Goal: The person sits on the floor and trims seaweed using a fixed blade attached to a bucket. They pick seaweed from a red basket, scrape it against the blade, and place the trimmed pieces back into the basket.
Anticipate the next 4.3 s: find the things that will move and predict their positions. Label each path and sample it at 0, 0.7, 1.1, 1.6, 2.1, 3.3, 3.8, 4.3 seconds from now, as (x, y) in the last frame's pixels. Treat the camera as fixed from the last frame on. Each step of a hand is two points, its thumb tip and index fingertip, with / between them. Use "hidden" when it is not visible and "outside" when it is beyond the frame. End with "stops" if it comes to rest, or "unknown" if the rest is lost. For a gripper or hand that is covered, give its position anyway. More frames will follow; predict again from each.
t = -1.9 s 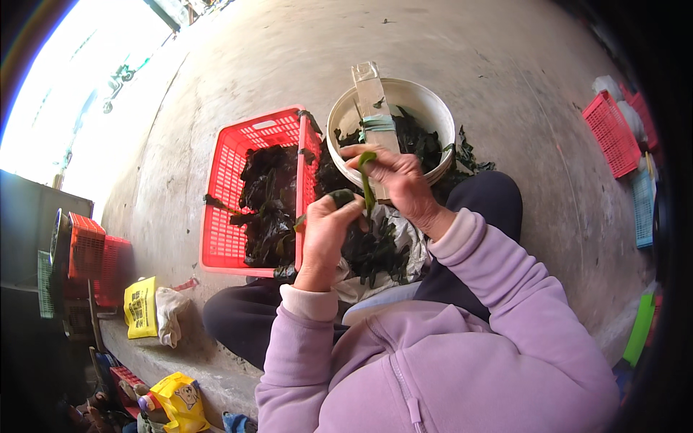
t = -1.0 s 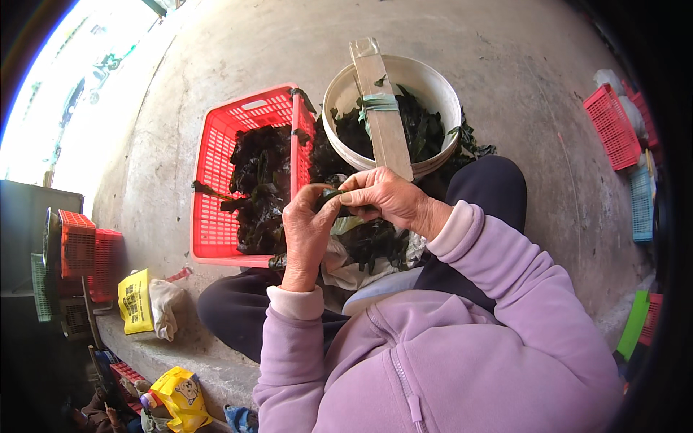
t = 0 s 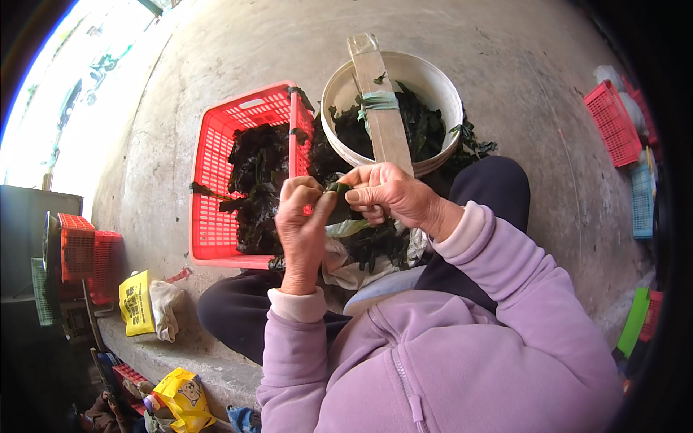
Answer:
green seaweed strip: (340, 204) (382, 150) (384, 149) (378, 152) (389, 168) (353, 217) (349, 202) (339, 195)
left hand: (324, 194)/(320, 197) (339, 134)/(334, 116) (340, 116)/(332, 119) (380, 144)/(418, 167) (363, 177)/(371, 173) (343, 202)/(331, 189) (347, 206)/(341, 208) (294, 200)/(297, 199)
right hand: (348, 190)/(347, 192) (384, 101)/(387, 105) (375, 94)/(382, 99) (409, 80)/(405, 84) (401, 142)/(382, 140) (364, 200)/(369, 217) (354, 199)/(362, 213) (369, 196)/(368, 194)

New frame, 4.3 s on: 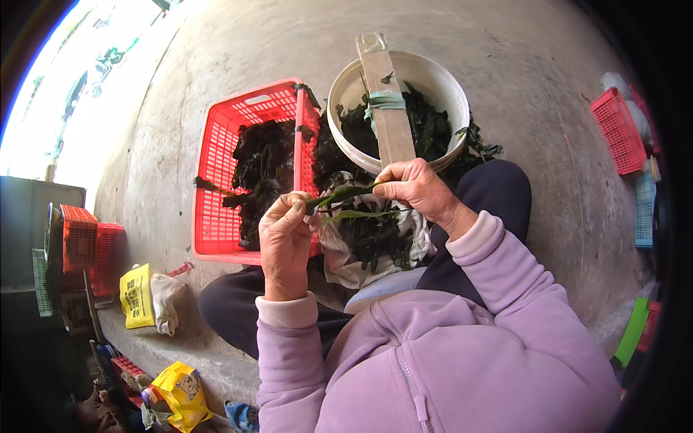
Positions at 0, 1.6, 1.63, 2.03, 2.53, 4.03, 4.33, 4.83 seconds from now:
green seaweed strip: (344, 195) (353, 167) (359, 165) (368, 163) (336, 194) (352, 194) (347, 200) (356, 171)
left hand: (298, 198)/(302, 197) (357, 150)/(385, 162) (352, 150)/(384, 157) (329, 174)/(344, 162) (349, 226)/(357, 224) (346, 209)/(343, 208) (328, 207)/(326, 209) (293, 182)/(293, 188)
right hand: (374, 196)/(373, 195) (396, 94)/(391, 89) (394, 100)/(384, 95) (380, 146)/(366, 146) (337, 190)/(326, 194) (360, 202)/(355, 209) (355, 215)/(351, 203) (382, 160)/(383, 157)

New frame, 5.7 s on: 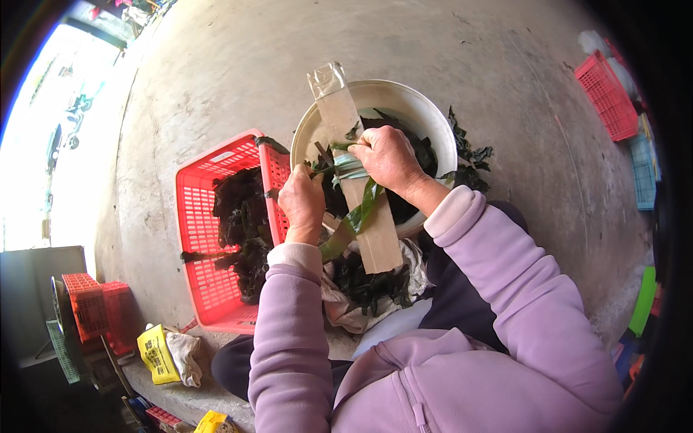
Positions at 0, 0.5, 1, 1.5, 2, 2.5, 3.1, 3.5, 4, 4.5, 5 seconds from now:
green seaweed strip: (361, 212) (351, 231) (367, 266) (332, 301) (332, 307) (328, 294) (345, 304) (350, 283) (342, 237) (351, 139) (393, 139)
left hand: (319, 171)/(307, 170) (344, 225)/(389, 233) (335, 278)/(342, 270) (332, 313)/(323, 312) (325, 306)/(314, 290) (312, 298)/(310, 296) (294, 285)/(335, 261) (325, 293)/(326, 289) (310, 253)/(308, 244) (307, 171)/(300, 172) (375, 244)/(399, 258)
right hand: (353, 147)/(364, 152) (379, 163)/(372, 165) (371, 245)/(357, 239) (336, 296)/(327, 299) (339, 306)/(349, 312) (340, 295)/(342, 296) (355, 310)/(349, 305) (378, 273)/(377, 267) (382, 216)/(388, 211) (363, 140)/(375, 144) (405, 167)/(402, 176)

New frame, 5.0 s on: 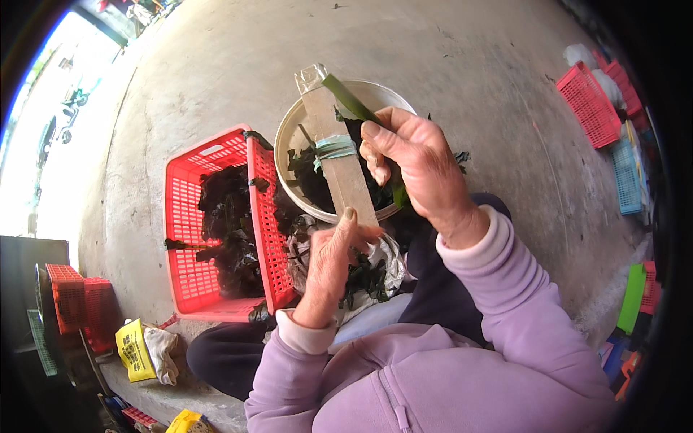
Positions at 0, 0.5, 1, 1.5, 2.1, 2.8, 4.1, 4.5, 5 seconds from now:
green seaweed strip: (357, 106) (352, 237) (352, 249) (342, 255) (324, 271) (327, 279) (327, 239) (327, 263) (350, 278)
left hand: (346, 210)/(370, 232) (300, 240)/(316, 228) (317, 248)/(321, 251) (280, 254)/(288, 252) (325, 279)/(316, 273) (325, 292)/(313, 278) (306, 247)/(306, 242) (309, 258)/(332, 255) (344, 281)/(344, 279)
right hand: (366, 126)/(366, 138) (389, 201)/(370, 211) (365, 216)/(352, 214) (361, 221)/(349, 221) (330, 256)/(323, 258) (338, 261)/(336, 266) (351, 231)/(355, 238) (333, 270)/(341, 279) (348, 265)/(352, 262)

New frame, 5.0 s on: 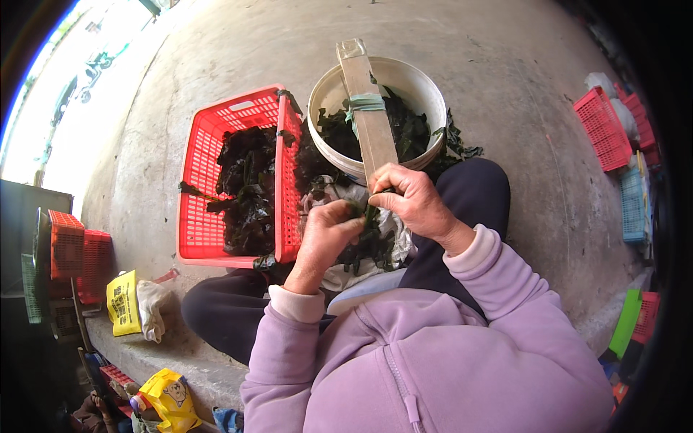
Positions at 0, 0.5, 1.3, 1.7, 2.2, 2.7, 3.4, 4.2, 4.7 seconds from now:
green seaweed strip: (369, 214) (365, 222) (359, 207) (350, 204) (344, 148) (360, 106) hidden hidden hidden
green seaweed strip: hidden hidden hidden hidden hidden hidden hidden (259, 175) (181, 154)
left hand: (362, 219)/(362, 218) (361, 225)/(361, 212) (349, 210)/(343, 204) (336, 203)/(332, 198) (284, 150)/(284, 152) (332, 125)/(328, 116) (253, 187)/(255, 185) (259, 177)/(261, 173) (166, 130)/(168, 130)
right hand: (370, 198)/(374, 196) (368, 208)/(367, 215) (371, 199)/(369, 209) (363, 202)/(364, 209) (382, 139)/(384, 146) (378, 94)/(382, 97) (393, 130)/(392, 131) (410, 136)/(410, 136) (260, 136)/(263, 121)

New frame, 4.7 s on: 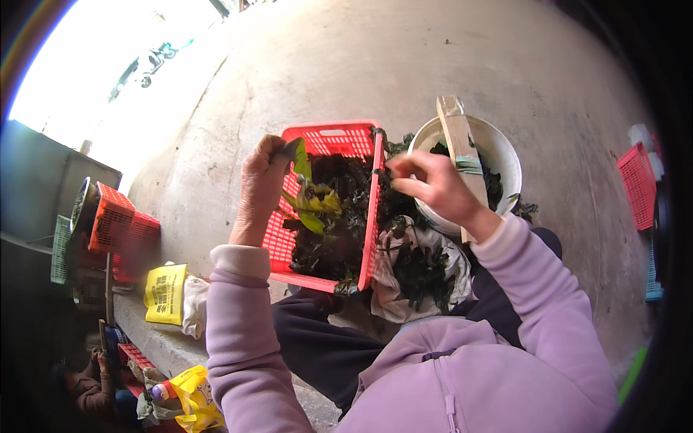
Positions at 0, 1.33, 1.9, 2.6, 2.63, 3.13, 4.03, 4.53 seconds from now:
green seaweed strip: (303, 179) (420, 246) (433, 242) (443, 256) (446, 256) (446, 249) (454, 219) (465, 204)
left hand: (291, 151)/(292, 152) (367, 227)/(379, 220) (427, 262)/(428, 259) (437, 251)/(433, 236) (440, 251)/(437, 237) (432, 243)/(429, 243) (404, 206)/(411, 210) (433, 176)/(427, 171)
right hand: (396, 187)/(394, 171) (446, 252)/(444, 260) (435, 228)/(429, 231) (455, 243)/(455, 259) (462, 242)/(461, 259) (458, 234)/(462, 245) (477, 220)/(476, 224) (474, 167)/(476, 169)

